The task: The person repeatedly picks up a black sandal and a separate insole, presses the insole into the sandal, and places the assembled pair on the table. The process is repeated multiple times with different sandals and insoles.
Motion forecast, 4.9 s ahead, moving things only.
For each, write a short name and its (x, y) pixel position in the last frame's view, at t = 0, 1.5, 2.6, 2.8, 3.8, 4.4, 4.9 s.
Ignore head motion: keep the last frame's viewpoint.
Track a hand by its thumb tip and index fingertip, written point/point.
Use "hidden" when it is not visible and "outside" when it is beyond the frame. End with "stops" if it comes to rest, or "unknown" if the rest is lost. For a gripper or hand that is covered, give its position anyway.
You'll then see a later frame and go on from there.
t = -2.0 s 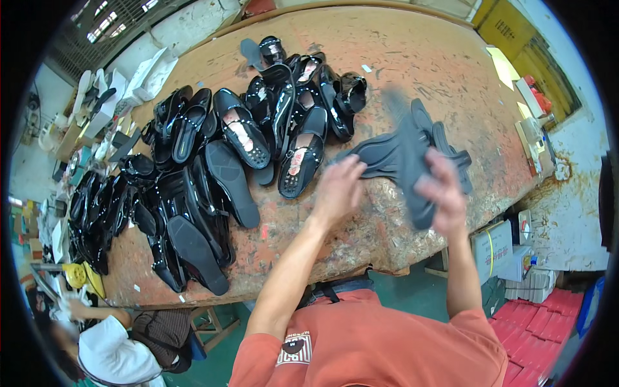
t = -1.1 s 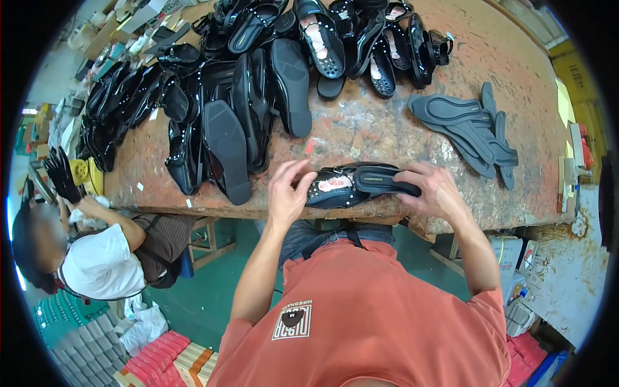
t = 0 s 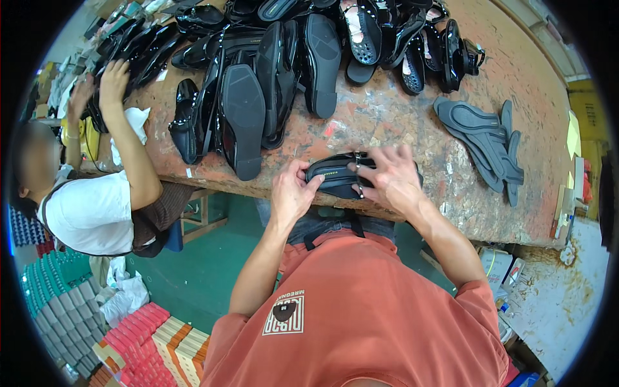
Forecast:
black patent studded sandal: (358, 176) (368, 172) (424, 156) (419, 166) (187, 106) stops
black insole: (344, 176) (375, 171) hidden hidden hidden hidden hidden
black insole: hidden hidden hidden hidden hidden (463, 194) (389, 167)
black insole: hidden hidden hidden hidden (474, 127) (486, 138) (445, 141)
left hand: (319, 178)/(307, 168) (327, 204)/(361, 186) (410, 173)/(445, 138) (409, 185)/(447, 160) (442, 163)/(442, 147) (472, 174)/(477, 163) (405, 152)/(410, 126)
right hand: (361, 187)/(354, 165) (387, 199)/(390, 154) (409, 191)/(419, 183) (395, 190)/(391, 176) (486, 140)/(492, 133) (494, 140)/(496, 120) (459, 151)/(459, 151)

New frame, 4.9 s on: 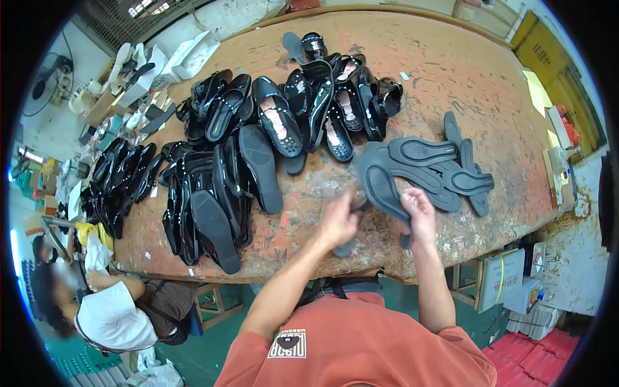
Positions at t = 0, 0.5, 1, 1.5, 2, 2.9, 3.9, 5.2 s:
black patent studded sandal: (277, 116) (270, 118) (323, 255) (321, 254) (322, 252) (333, 247) (340, 245) (162, 203)
black insole: (348, 232) (410, 228) (379, 233) (314, 255) (312, 256) (334, 248) hidden hidden
black insole: (383, 192) (342, 166) (342, 166) (342, 166) (342, 166) (342, 166) (342, 166) (336, 176)
left hand: (357, 214)/(356, 188) (266, 132)/(255, 137) (299, 245)/(300, 240) (289, 270)/(284, 256) (295, 263)/(288, 261) (318, 280)/(328, 252) (338, 270)/(357, 244) (174, 229)/(165, 220)
right hand: (404, 192)/(404, 192) (412, 238)/(413, 219) (385, 254)/(387, 232) (332, 259)/(325, 251) (328, 258)/(317, 251) (339, 263)/(333, 248) (361, 260)/(354, 215) (350, 175)/(326, 170)

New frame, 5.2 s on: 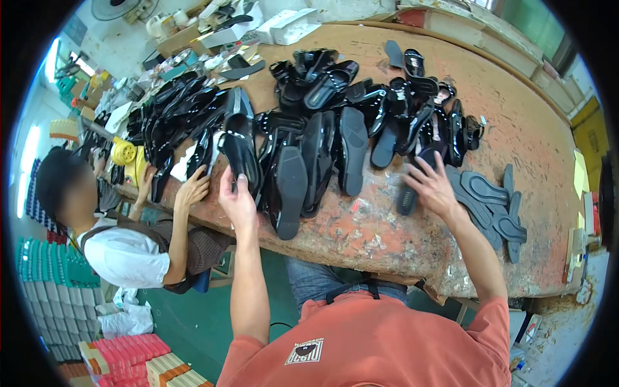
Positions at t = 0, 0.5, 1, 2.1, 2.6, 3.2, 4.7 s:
black patent studded sandal: (240, 145) (242, 176) stops
black patent studded sandal: (417, 129) (413, 124) (384, 239) (374, 243) (374, 242) (383, 241) (423, 230)
black insole: (414, 184) (430, 237) (444, 237) (360, 241) (368, 240) (387, 241) hidden
left hand: (241, 175)/(233, 163) (408, 152)/(393, 135) (344, 258)/(360, 253) (342, 249)/(335, 241) (353, 250)/(352, 229) (353, 268)/(376, 253) (409, 230)/(423, 208)
right hand: (422, 188)/(404, 176) (415, 252)/(432, 249) (438, 256)/(446, 245) (374, 251)/(370, 241) (383, 256)/(389, 231) (394, 252)/(394, 243) (421, 268)/(409, 252)

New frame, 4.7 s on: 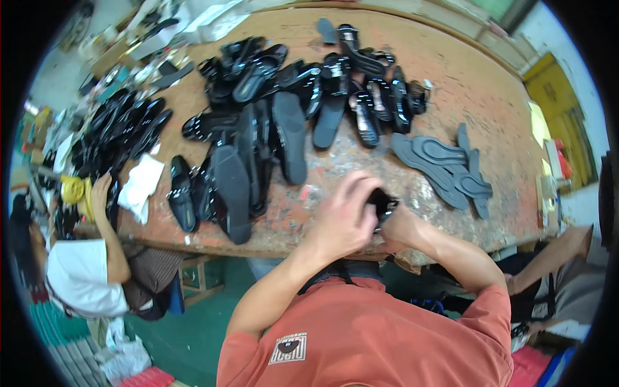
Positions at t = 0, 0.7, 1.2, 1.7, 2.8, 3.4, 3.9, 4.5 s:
black patent studded sandal: (363, 116) (363, 116) (363, 116) (363, 116) (333, 231) (333, 230) (332, 231) (340, 227)
black insole: (439, 152) (409, 157) (365, 169) (460, 159) (331, 231) (316, 232) (321, 231) (343, 225)
bunch of grey insoles: (431, 172) (404, 178) (367, 193) (357, 176) (362, 172) stops
left hand: (365, 209)/(376, 184) (303, 194)/(296, 170) (403, 242)/(409, 207) (413, 206)/(395, 171) (287, 239)/(284, 231) (298, 243)/(290, 238) (306, 238)/(299, 226) (313, 259)/(330, 240)
right hand: (387, 243)/(372, 229) (429, 173)/(423, 145) (388, 178)/(386, 168) (465, 137)/(461, 121) (356, 236)/(348, 227) (333, 238)/(327, 230) (344, 238)/(341, 213) (349, 237)/(348, 229)

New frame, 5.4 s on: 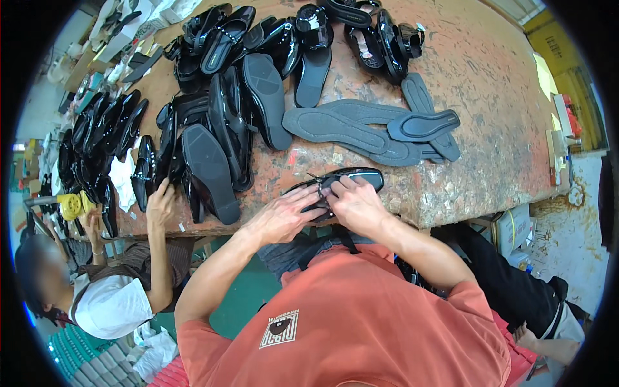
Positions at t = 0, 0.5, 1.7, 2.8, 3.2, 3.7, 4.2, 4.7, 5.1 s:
black patent studded sandal: (334, 190) (337, 192) (382, 178) (174, 177) stops
black patent studded sandal: (312, 77) (312, 77) (312, 77) (314, 67) (360, 146) (334, 148) (342, 195) (328, 200) (331, 198)
black insole: hidden hidden hidden (364, 185) (376, 195) (384, 188) (360, 188) (317, 203) (313, 203)
left hand: (301, 225)/(322, 208) (338, 224)/(353, 194) (373, 190)/(402, 153) (319, 91)/(305, 66) (263, 141)/(259, 129) (309, 156)/(307, 149) (315, 186)/(313, 174) (287, 217)/(282, 202) (296, 215)/(287, 206)
right hand: (338, 209)/(333, 197) (362, 205)/(355, 157) (385, 208)/(385, 187) (384, 179)/(370, 172) (370, 210)/(384, 187) (395, 210)/(403, 186) (386, 198)/(375, 188) (342, 205)/(330, 197) (334, 206)/(323, 198)

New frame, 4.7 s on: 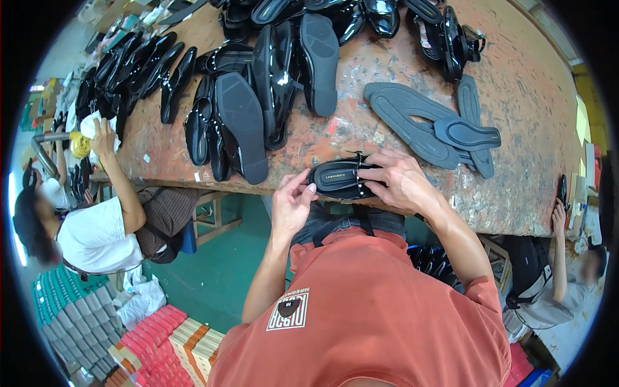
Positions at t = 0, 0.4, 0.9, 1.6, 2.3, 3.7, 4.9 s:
black patent studded sandal: (358, 178) (361, 177) (362, 175) (372, 171) (375, 174) (167, 109) (190, 106)
black insole: (346, 178) (342, 178) (348, 176) (378, 169) hidden hidden hidden
left hand: (311, 186)/(309, 169) (322, 186)/(314, 175) (328, 177)/(319, 169) (339, 202)/(364, 182) (351, 206)/(384, 180) (170, 146)/(166, 141) (417, 150)/(425, 108)
right hand: (372, 187)/(363, 175) (363, 185)/(355, 175) (375, 186)/(376, 158) (377, 182)/(378, 167) (394, 194)/(399, 144) (458, 138)/(464, 113) (460, 152)/(461, 144)

